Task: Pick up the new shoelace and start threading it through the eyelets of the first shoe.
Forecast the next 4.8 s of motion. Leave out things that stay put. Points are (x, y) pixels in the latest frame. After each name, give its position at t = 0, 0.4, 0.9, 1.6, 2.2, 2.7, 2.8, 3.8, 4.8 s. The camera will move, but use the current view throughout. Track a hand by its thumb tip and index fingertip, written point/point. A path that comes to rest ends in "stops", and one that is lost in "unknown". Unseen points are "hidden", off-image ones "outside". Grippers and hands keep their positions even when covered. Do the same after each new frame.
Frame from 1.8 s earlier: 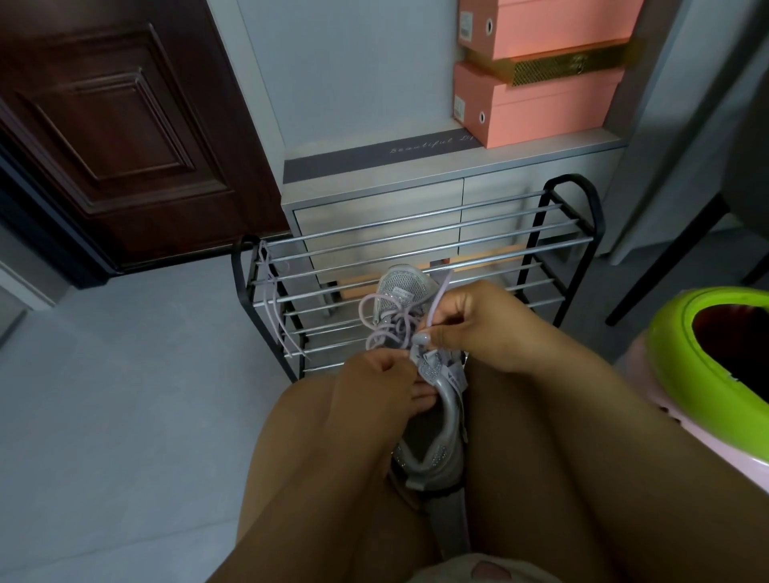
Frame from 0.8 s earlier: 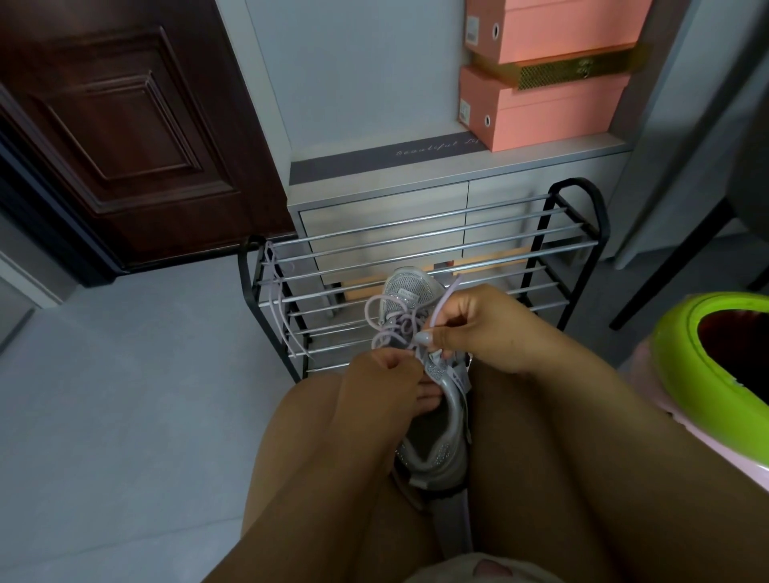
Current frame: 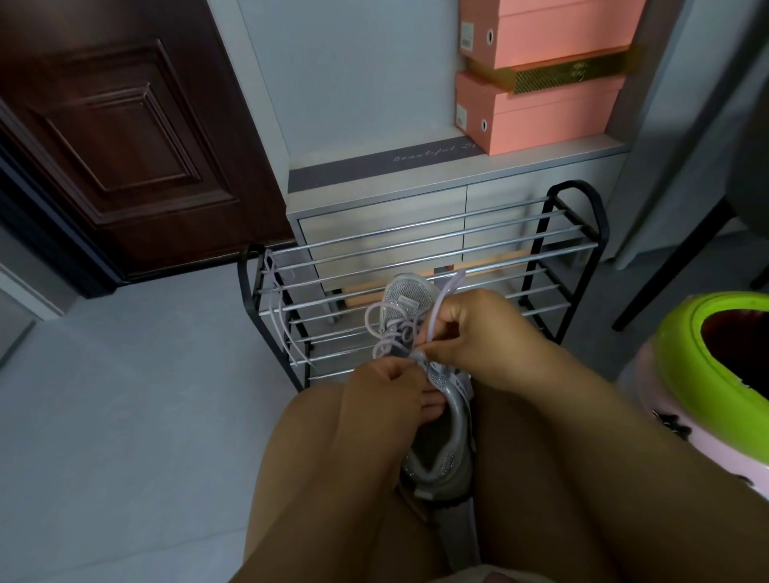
lavender shoelace: (402, 331) (405, 331) (404, 330) (411, 344) (417, 339) (411, 346) (408, 344) (409, 339) (415, 343)
left hand: (425, 364)/(435, 367) (428, 368)/(436, 368) (421, 367)/(430, 379) (377, 338)/(380, 366) (410, 351)/(407, 366) (371, 315)/(382, 349) (354, 298)/(366, 323) (381, 297)/(382, 310) (399, 328)/(394, 337)
right hand: (418, 349)/(426, 349) (413, 355)/(435, 355) (426, 398)/(422, 349) (444, 373)/(417, 336) (454, 374)/(439, 342) (448, 373)/(433, 349) (434, 351)/(431, 338) (417, 305)/(418, 320) (418, 299)/(424, 313)

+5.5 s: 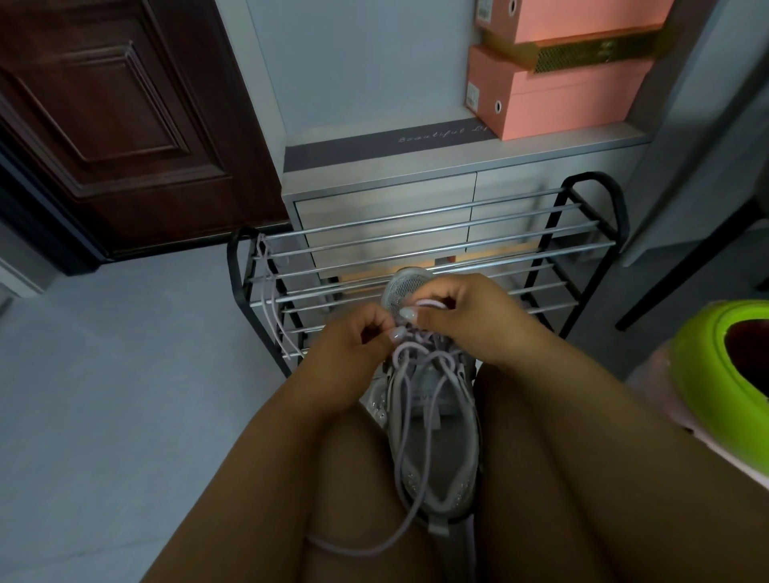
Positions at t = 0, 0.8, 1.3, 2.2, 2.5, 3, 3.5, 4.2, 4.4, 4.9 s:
left hand: (400, 326)/(397, 340) (406, 339)/(406, 353) (380, 315)/(374, 345) (399, 318)/(390, 346) (383, 307)/(381, 334) (373, 309)/(383, 310) (380, 318)/(388, 313) (384, 324)/(395, 323) (383, 324)/(396, 322) (399, 335)/(403, 349)
right hand: (402, 312)/(402, 316) (423, 334)/(421, 327) (434, 312)/(435, 321) (438, 299)/(447, 315) (451, 300)/(454, 310) (394, 346)/(408, 349) (408, 356)/(417, 350) (415, 354)/(425, 345) (414, 364)/(413, 337) (429, 356)/(425, 349)

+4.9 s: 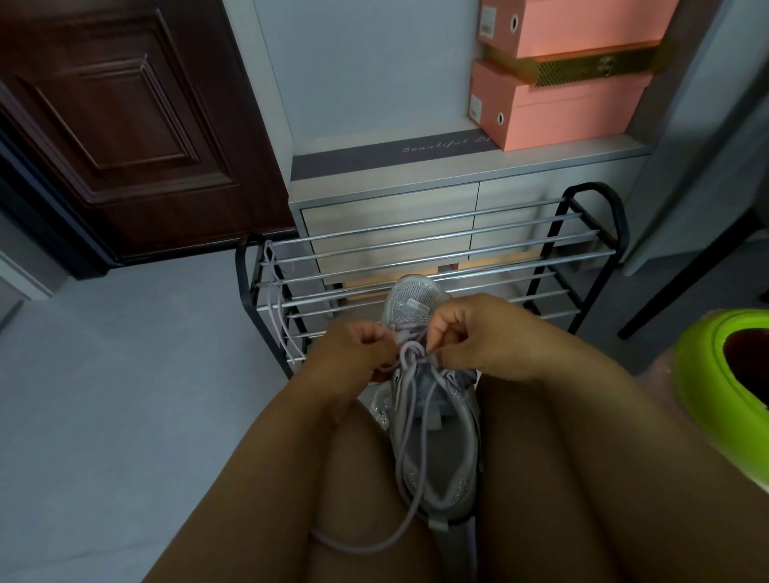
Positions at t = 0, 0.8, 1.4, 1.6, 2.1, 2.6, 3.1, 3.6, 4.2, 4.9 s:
left hand: (402, 339)/(406, 352) (396, 331)/(401, 344) (409, 337)/(415, 334) (410, 343)/(413, 345) (399, 327)/(411, 346) (413, 329)/(416, 351) (404, 299)/(410, 339) (387, 302)/(388, 340) (405, 337)/(402, 365) (358, 299)/(365, 326)
right hand: (431, 359)/(427, 353) (421, 355)/(422, 356) (419, 361)/(428, 353) (419, 351)/(431, 347) (429, 327)/(441, 336) (424, 320)/(426, 335) (404, 324)/(401, 326) (459, 282)/(460, 292) (420, 300)/(427, 346) (445, 322)/(451, 324)

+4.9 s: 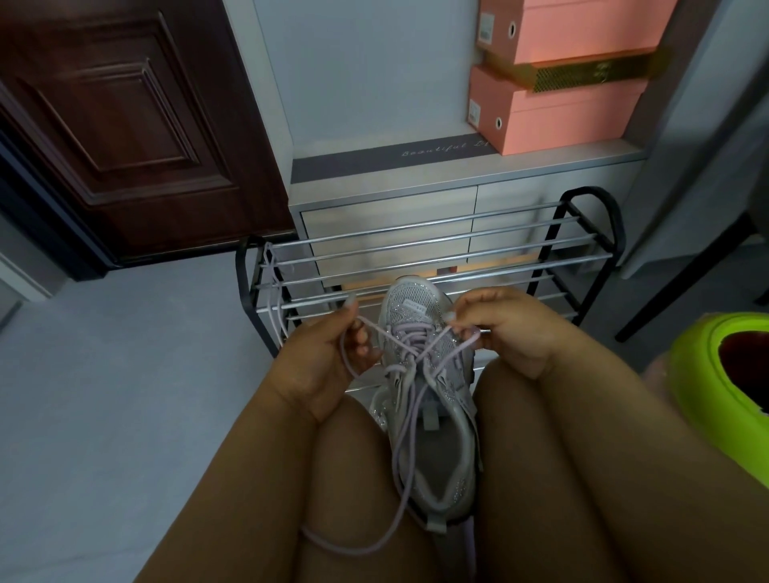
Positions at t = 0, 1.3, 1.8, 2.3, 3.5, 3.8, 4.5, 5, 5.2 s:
lavender shoelace: (419, 358) (423, 364) (415, 382) (413, 383) (421, 367) (427, 391) (422, 381) (420, 375) (423, 383)
left hand: (357, 301)/(364, 327) (378, 369)/(380, 375) (383, 370)/(382, 376) (387, 374)/(384, 378) (402, 360)/(399, 371) (453, 363)/(433, 389) (418, 357)/(417, 371) (386, 366)/(405, 368) (395, 369)/(422, 376)
right hand: (444, 324)/(450, 326) (456, 350)/(457, 353) (432, 405)/(428, 404) (432, 423)/(423, 372) (456, 393)/(430, 322) (452, 398)/(422, 326) (447, 392)/(421, 345) (450, 388)/(425, 362) (445, 393)/(413, 363)

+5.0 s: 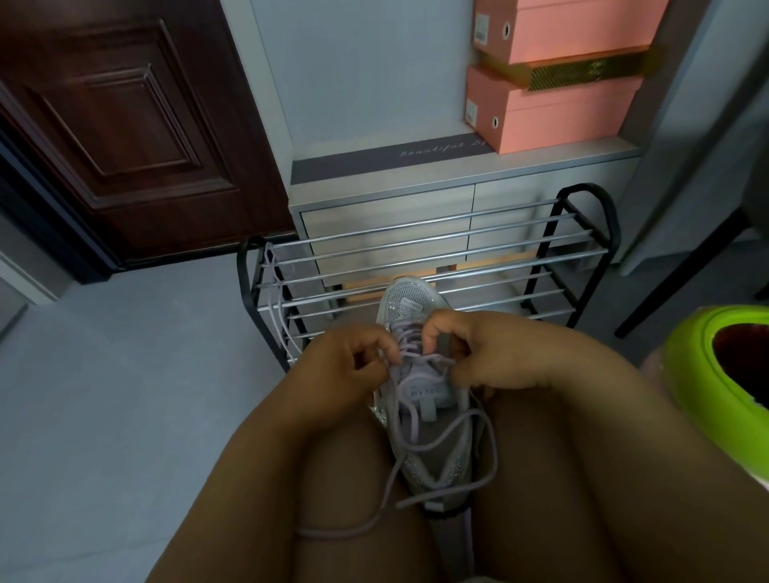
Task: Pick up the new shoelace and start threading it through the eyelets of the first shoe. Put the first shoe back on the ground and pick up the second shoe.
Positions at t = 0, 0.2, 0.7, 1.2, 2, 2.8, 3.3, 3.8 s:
gray mesh sneaker: (424, 389) (423, 393) (422, 396) (426, 399) (426, 398) (426, 396) (427, 396) (435, 400)
lavender shoelace: (416, 367) (419, 375) (424, 400) (412, 377) (429, 368) (412, 366) (417, 373) (431, 363)
left hand: (383, 359)/(402, 361) (391, 361)/(417, 368) (454, 381)/(392, 407) (421, 362)/(411, 342) (414, 415)/(422, 409) (405, 384)/(389, 375) (399, 376)/(389, 390) (411, 366)/(406, 384)
right hand: (445, 380)/(421, 354) (440, 384)/(409, 355) (436, 404)/(427, 393) (433, 402)/(405, 353) (443, 369)/(436, 359) (442, 439)/(394, 413) (440, 385)/(423, 370) (461, 356)/(473, 358)

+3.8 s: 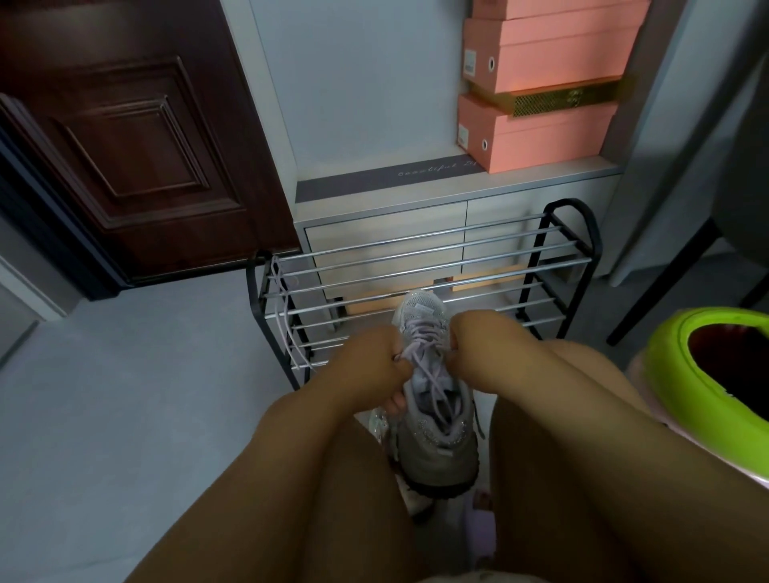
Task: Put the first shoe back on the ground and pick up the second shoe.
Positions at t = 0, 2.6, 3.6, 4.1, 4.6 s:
gray mesh sneaker: (430, 391) (445, 417) (448, 426) (447, 423) (461, 470)
lavender shoelace: (425, 357) (448, 412) (450, 418) (446, 414) hidden
gray mesh sneaker: (384, 435) (384, 435) (403, 446) (406, 446) (409, 402)
left hand: (407, 360)/(404, 376) (429, 414)/(431, 415) (398, 424)/(381, 424) (392, 415)/(387, 419) (386, 380)/(383, 386)
right hand: (453, 351)/(463, 350) (464, 408)/(468, 411) (475, 417)/(472, 421) (460, 399)/(460, 411) (435, 356)/(438, 378)

